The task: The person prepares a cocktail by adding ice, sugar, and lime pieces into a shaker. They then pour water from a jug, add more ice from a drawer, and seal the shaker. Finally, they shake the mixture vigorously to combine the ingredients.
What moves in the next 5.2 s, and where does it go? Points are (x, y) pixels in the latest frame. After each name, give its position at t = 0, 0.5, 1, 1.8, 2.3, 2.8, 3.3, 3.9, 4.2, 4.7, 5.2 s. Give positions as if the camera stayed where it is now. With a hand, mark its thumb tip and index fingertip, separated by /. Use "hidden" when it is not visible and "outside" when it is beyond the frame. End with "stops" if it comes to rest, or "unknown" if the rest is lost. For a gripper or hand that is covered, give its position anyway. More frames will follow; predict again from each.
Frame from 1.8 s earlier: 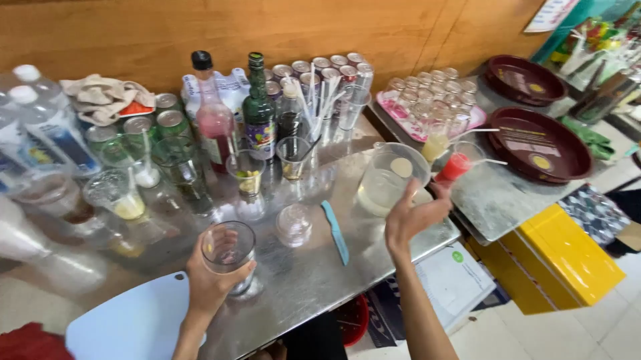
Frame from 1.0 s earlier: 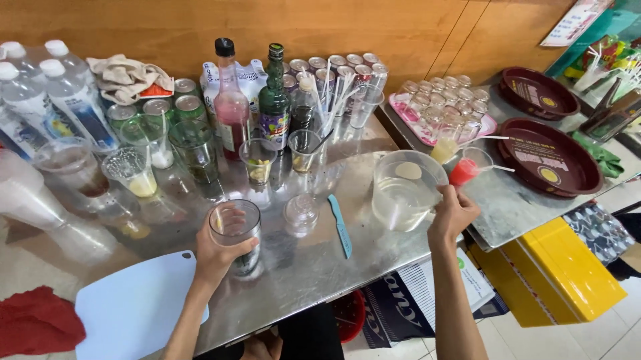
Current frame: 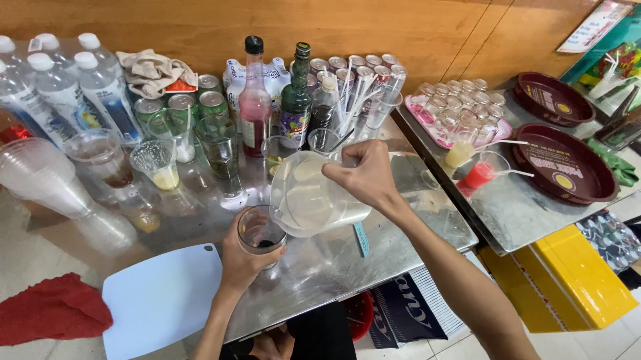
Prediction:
clear plastic water jug: (319, 196) (316, 195) (377, 186) (417, 201) stops
plastic cup of sugar: (179, 135) (179, 135) (179, 135) (179, 135) (179, 135) (179, 135) (179, 135) (179, 135) (177, 143) (171, 128) (168, 172)
left hand: (289, 250)/(257, 208) (288, 249)/(258, 208) (287, 247)/(257, 207) (288, 252)/(253, 213) (283, 261)/(240, 217) (202, 277)/(191, 266) (197, 281)/(200, 272) (196, 281)/(200, 275) (197, 280)/(202, 274) (197, 280)/(202, 275) (196, 224)/(112, 200)
right hand: (326, 163)/(346, 180) (339, 170)/(357, 188) (415, 178)/(424, 198) (413, 185)/(427, 186) (243, 165)/(251, 160) (188, 180)/(177, 163) (157, 180)/(154, 158) (127, 128)/(160, 96) (135, 138)/(163, 94) (118, 108)/(150, 62) (121, 169)/(137, 88)

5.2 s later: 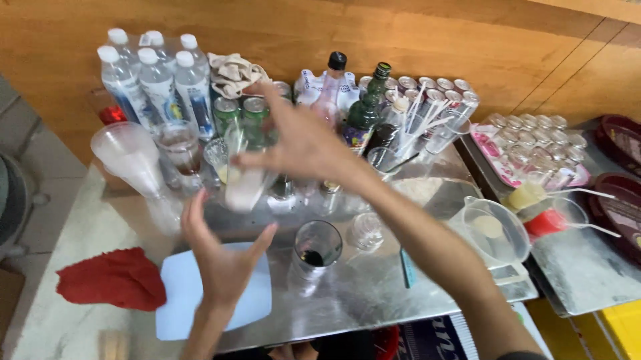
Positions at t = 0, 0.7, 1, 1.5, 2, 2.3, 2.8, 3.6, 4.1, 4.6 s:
plastic cup of sugar: (249, 170) (263, 231) (271, 245) (278, 238) (287, 241) (287, 240) (276, 235) (271, 237) (253, 216) (255, 213)
white plastic spoon: hidden (291, 235) (290, 244) (298, 233) (296, 241) (296, 240) (312, 223) (344, 241) (339, 240) (323, 216)
left hand: (270, 225)/(204, 191) (303, 236)/(254, 206) (299, 246)/(256, 220) (306, 250)/(270, 212) (311, 252)/(283, 214) (313, 251)/(284, 212) (297, 249)/(268, 209) (297, 253)/(261, 210) (283, 233)/(244, 207) (288, 235)/(245, 197)
right hand: (227, 167)/(246, 92) (298, 223)/(303, 217) (303, 242)/(309, 240) (326, 210)/(330, 229) (310, 231)/(318, 248) (315, 222)/(320, 240) (355, 200)/(353, 229) (378, 247)/(379, 247) (370, 242)/(371, 245) (380, 209)/(369, 220)

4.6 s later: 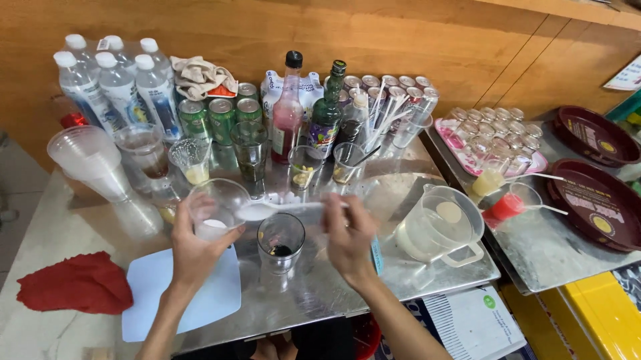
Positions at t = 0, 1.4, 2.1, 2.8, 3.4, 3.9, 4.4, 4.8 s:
plastic cup of sugar: (217, 210) (220, 121) (222, 139) stops
white plastic spoon: (280, 208) hidden (229, 137) (229, 137) (229, 137) hidden hidden hidden
plastic cup of lime pieces: (348, 163) (348, 163) (348, 163) (347, 163) (332, 169) (233, 243) (250, 243) (244, 246)
metal spoon: (364, 158) (364, 158) (364, 158) (364, 158) (356, 169) (254, 231) (251, 240) (268, 234)
left hand: (247, 229)/(203, 193) (199, 244)/(181, 230) (199, 241)/(185, 231) (200, 238)/(187, 228) (215, 236)/(192, 197) (257, 249)/(227, 209) (263, 253)/(248, 214) (264, 254)/(245, 212)
right hand: (329, 196)/(320, 208) (192, 121)/(215, 78) (202, 113)/(223, 88) (355, 160)/(357, 186) (358, 179)/(349, 192) (264, 231)/(272, 221) (261, 261)/(275, 260) (280, 245)/(287, 247)

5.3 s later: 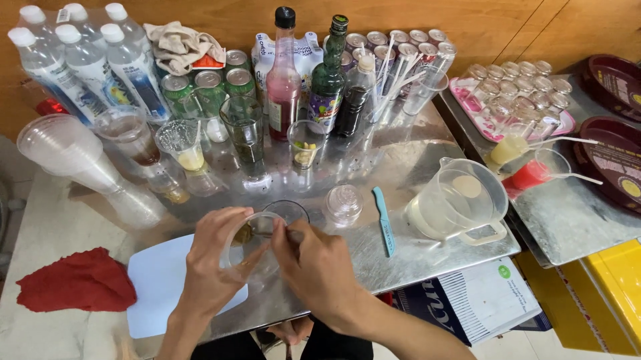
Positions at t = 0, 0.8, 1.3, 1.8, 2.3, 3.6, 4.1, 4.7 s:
plastic cup of lime pieces: (254, 240) (230, 229) (226, 217) (233, 217) (239, 222) (240, 222) (241, 221) (254, 217)
metal spoon: (265, 231) (235, 232) (267, 209) (264, 210) (267, 211) (301, 238) (290, 243) (274, 225)
left hand: (266, 244)/(250, 213) (245, 230)/(222, 201) (248, 230)/(220, 188) (251, 231)/(227, 190) (254, 232)/(233, 193) (247, 236)/(236, 198) (247, 236)/(236, 197) (269, 234)/(245, 190)
right hand: (276, 229)/(288, 248) (250, 232)/(256, 253) (289, 188)/(284, 227) (285, 184)/(289, 220) (281, 192)/(289, 224) (307, 235)/(320, 247) (295, 246)/(313, 252) (285, 220)/(288, 225)

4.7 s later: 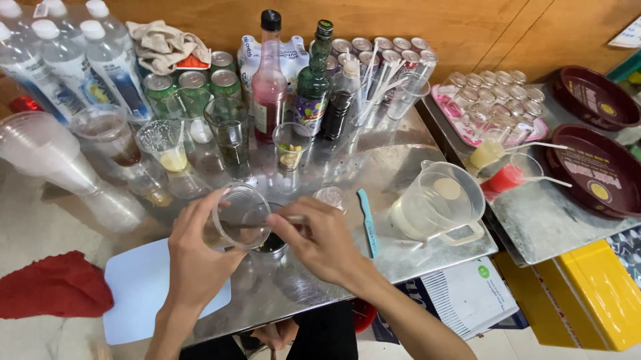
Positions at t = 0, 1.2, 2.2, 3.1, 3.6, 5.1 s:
clear shaker glass: (271, 241) (271, 241) (271, 227) (268, 222) (278, 216) (260, 230)
clear plastic water jug: (439, 202) (439, 202) (439, 202) (439, 202) (436, 206) (325, 206)
plastic cup of lime pieces: (238, 218) (374, 150) (370, 139) stops
metal spoon: (258, 225) hidden (380, 134) (380, 134) hidden hidden
left hand: (254, 235)/(230, 191) (268, 257)/(223, 202) (290, 242)/(254, 194) (289, 241)/(252, 195) (300, 234)/(261, 192) (283, 252)/(259, 197)
right hand: (270, 220)/(273, 226) (357, 148)/(392, 135) (308, 216)/(329, 176) (478, 206)/(500, 216) (470, 212)/(460, 235) (334, 169)/(380, 192)

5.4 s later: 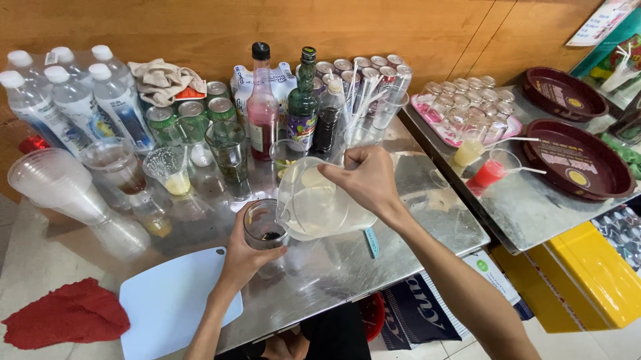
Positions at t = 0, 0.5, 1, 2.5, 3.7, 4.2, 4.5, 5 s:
clear plastic water jug: (322, 200) (327, 193) (325, 186) (321, 185) (413, 187) (429, 199) stops
left hand: (289, 252)/(258, 200) (289, 252)/(258, 201) (281, 258)/(236, 203) (270, 247)/(226, 205) (278, 249)/(235, 206) (296, 248)/(251, 206) (288, 244)/(255, 210) (291, 248)/(253, 213)
right hand: (324, 170)/(355, 184) (324, 160)/(354, 177) (322, 151)/(354, 168) (317, 150)/(349, 166) (452, 179)/(451, 195) (472, 200)/(463, 207) (472, 228)/(478, 232) (330, 256)/(345, 251)

